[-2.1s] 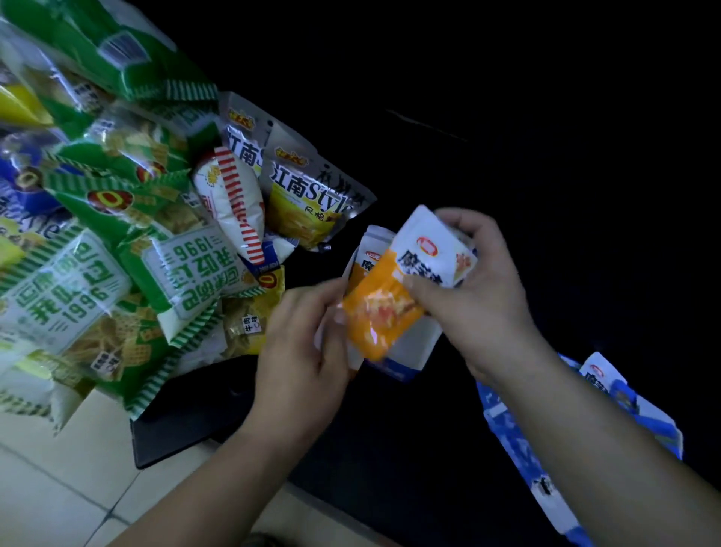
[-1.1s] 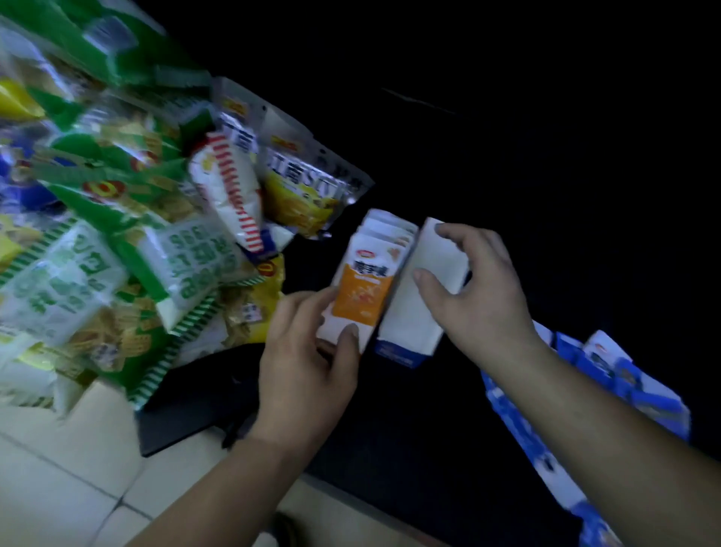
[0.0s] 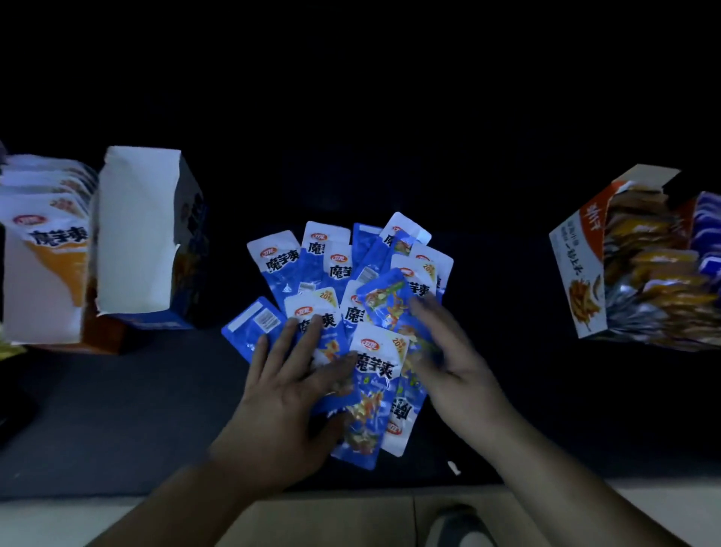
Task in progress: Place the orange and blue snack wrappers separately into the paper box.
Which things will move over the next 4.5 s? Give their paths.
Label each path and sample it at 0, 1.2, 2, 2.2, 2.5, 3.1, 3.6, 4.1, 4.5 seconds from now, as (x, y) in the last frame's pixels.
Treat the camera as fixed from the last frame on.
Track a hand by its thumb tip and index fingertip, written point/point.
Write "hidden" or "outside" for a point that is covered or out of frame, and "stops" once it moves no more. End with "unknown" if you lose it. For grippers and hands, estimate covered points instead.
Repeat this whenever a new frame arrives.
blue snack packet: (370, 395) (344, 360) (361, 364) (367, 362) (330, 366) (348, 351) (356, 341) (345, 362) hidden
blue snack packet: (257, 333) (226, 355) (205, 370) (205, 370) (204, 358) (193, 355) (242, 361) (261, 400) (301, 395)
blue snack packet: (322, 344) (284, 327) (243, 366) stops
left hand: (346, 407)/(352, 349) (344, 397)/(311, 344) (381, 392)/(340, 340) (330, 386)/(321, 343) (233, 404)/(197, 353) (204, 367)/(211, 350) (244, 381)/(241, 345) (275, 372)/(263, 302) (281, 341)/(252, 286)
right hand: (417, 347)/(415, 302) (409, 399)/(397, 313) (375, 336)/(366, 319) (361, 345)/(367, 301) (323, 343)/(347, 282) (345, 332)/(370, 276) (357, 320)/(370, 264) (344, 345)/(331, 290) (313, 357)/(321, 304)

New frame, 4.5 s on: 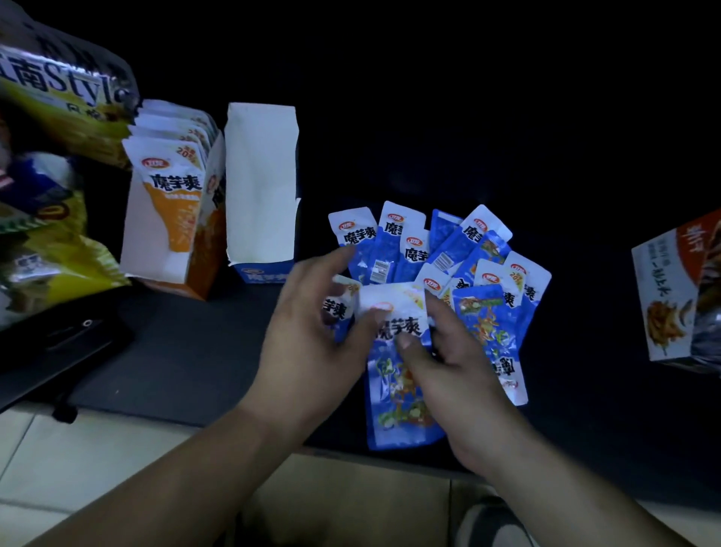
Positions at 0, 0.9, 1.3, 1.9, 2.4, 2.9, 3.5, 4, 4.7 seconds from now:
blue snack packet: (400, 367) (407, 351) (436, 354) hidden hidden hidden hidden hidden hidden
blue snack packet: (338, 321) (325, 342) (393, 348) (545, 377) (552, 388) (532, 376) hidden hidden hidden
blue snack packet: (492, 342) (492, 342) (492, 342) (492, 342) (486, 349) (457, 372) (468, 365) (410, 330) (313, 220)
blue snack packet: hidden hidden hidden (419, 317) (406, 306) stops
left hand: (376, 312)/(356, 255) (322, 351)/(305, 325) (388, 353)/(395, 318) (446, 372)/(455, 332) (475, 359)/(480, 295) (425, 389)/(450, 332) (455, 369)/(455, 336) (402, 342)/(399, 257) (233, 241)/(248, 204)
right hand: (398, 333)/(410, 284) (407, 337)/(440, 273) (425, 319)/(454, 271) (533, 367)/(582, 309) (545, 379)/(604, 321) (519, 369)/(576, 306) (476, 333)/(525, 281) (408, 310)/(458, 240) (323, 211)/(322, 115)

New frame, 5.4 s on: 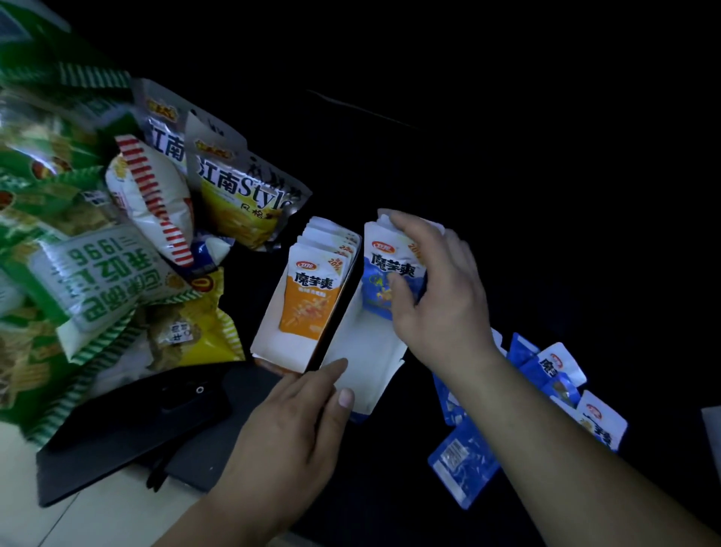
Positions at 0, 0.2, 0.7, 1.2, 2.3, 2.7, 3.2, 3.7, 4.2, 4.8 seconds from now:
blue and white paper box: (370, 333) (363, 339) (364, 342) (353, 335) stops
blue snack packet: (392, 271) (385, 306) (386, 310) (392, 308) stops
blue snack packet: (589, 448) (589, 448) (589, 448) (553, 474) (535, 531) (562, 500) (586, 481) (630, 512) outside (647, 541)
blue snack packet: (467, 453) (467, 453) (467, 453) (493, 451) (468, 484) (447, 485) (491, 478) (614, 546) outside outside
left hand: (347, 392)/(345, 356) (356, 409)/(341, 357) (349, 408)/(341, 361) (466, 484)/(475, 451) (471, 501)/(460, 443) (440, 480)/(442, 434) (482, 465)/(485, 479) (581, 519)/(561, 496) outside/(605, 546) outside
right hand: (397, 279)/(400, 220) (400, 299)/(401, 242) (399, 303)/(415, 244) (533, 403)/(563, 367) (531, 541)/(556, 494) (577, 485)/(585, 493) (615, 470)/(608, 479) (636, 536)/(649, 490) outside/(664, 544) outside/(701, 491)

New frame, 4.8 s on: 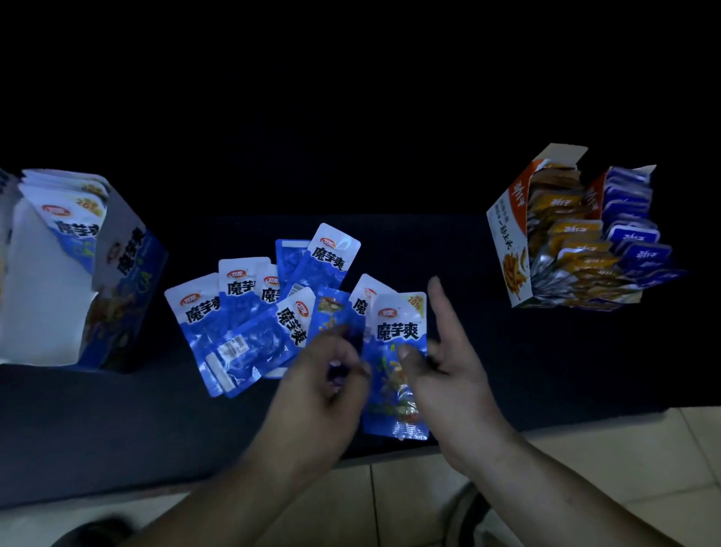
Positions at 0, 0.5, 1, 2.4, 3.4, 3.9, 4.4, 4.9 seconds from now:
blue snack packet: (395, 367) (408, 367) (425, 372) hidden hidden hidden hidden hidden
blue snack packet: (364, 305) (364, 305) (355, 318) (386, 340) hidden hidden hidden hidden
blue snack packet: (329, 321) (329, 321) (329, 321) (288, 331) (300, 361) (351, 354) (355, 352) hidden
blue snack packet: (263, 343) (263, 343) (263, 343) (263, 343) (276, 347) (280, 348) (261, 348) (340, 346)
left hand: (364, 364)/(360, 374) (422, 387)/(397, 323) (343, 353)/(337, 315) (271, 332)/(275, 323) (263, 359)/(240, 306) (266, 375)/(241, 327) (280, 350)/(251, 366) (339, 363)/(323, 319)
right hand: (399, 350)/(423, 278) (414, 341)/(428, 286) (429, 345)/(441, 299) (389, 326)/(406, 273) (294, 343)/(294, 277) (330, 350)/(365, 271) (338, 342)/(367, 268) (351, 313)/(370, 262)

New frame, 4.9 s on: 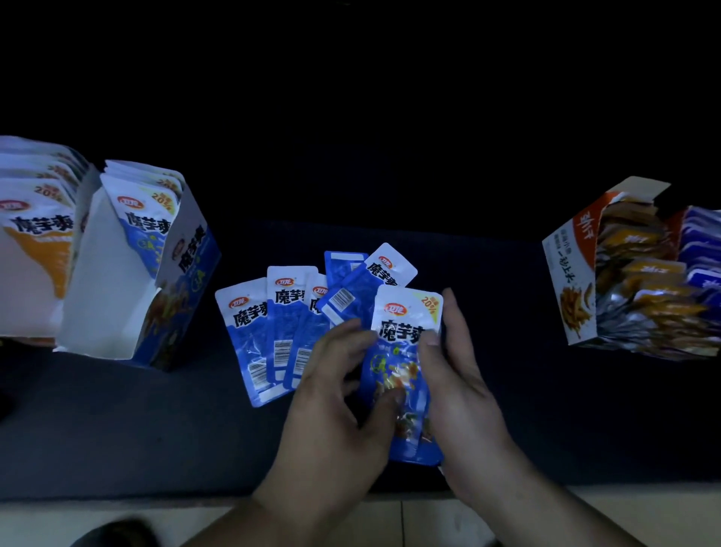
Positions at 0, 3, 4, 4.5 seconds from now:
left hand: (397, 390)/(387, 341) (68, 351)/(14, 251) (89, 346)/(35, 271) (43, 327)/(29, 283)
right hand: (414, 337)/(438, 285) (83, 236)/(83, 181) (135, 260)/(96, 150) (156, 245)/(180, 149)

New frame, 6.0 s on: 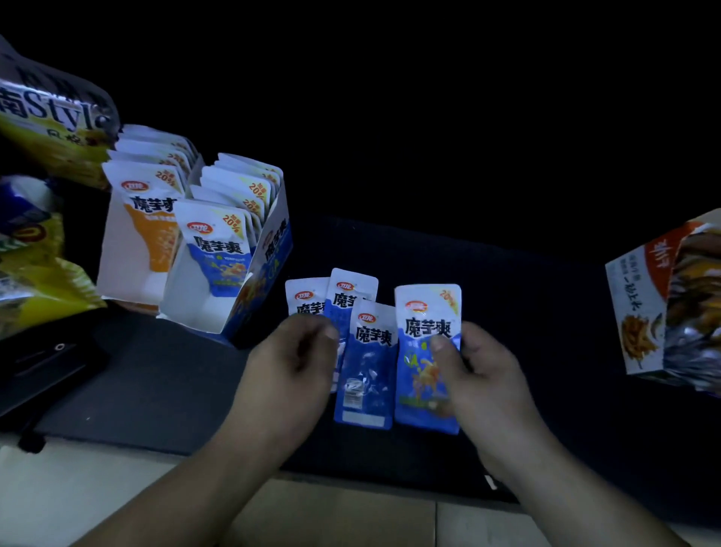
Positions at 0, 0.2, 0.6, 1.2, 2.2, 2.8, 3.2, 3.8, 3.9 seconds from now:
blue snack packet: (367, 364) (374, 360) (396, 356) (409, 370) hidden hidden hidden hidden hidden
blue snack packet: (347, 310) (347, 310) (347, 310) (345, 329) (395, 365) (398, 364) hidden hidden hidden
blue snack packet: (308, 307) (308, 307) (308, 307) (308, 307) (308, 307) (325, 328) (366, 367) (134, 283) (43, 265)
left hand: (348, 335)/(345, 331) (386, 384)/(351, 315) (387, 391)/(380, 355) (342, 371)/(315, 316) (397, 464)/(389, 399) (341, 373)/(340, 328) (369, 390)/(373, 344) (243, 333)/(206, 224) (203, 326)/(159, 216)
right hand: (428, 347)/(414, 343) (429, 363)/(426, 333) (422, 353)/(423, 306) (404, 358)/(418, 307) (387, 337)/(400, 293) (399, 326)/(422, 286) (382, 315)/(403, 277) (248, 278)/(295, 138) (217, 265)/(231, 136)

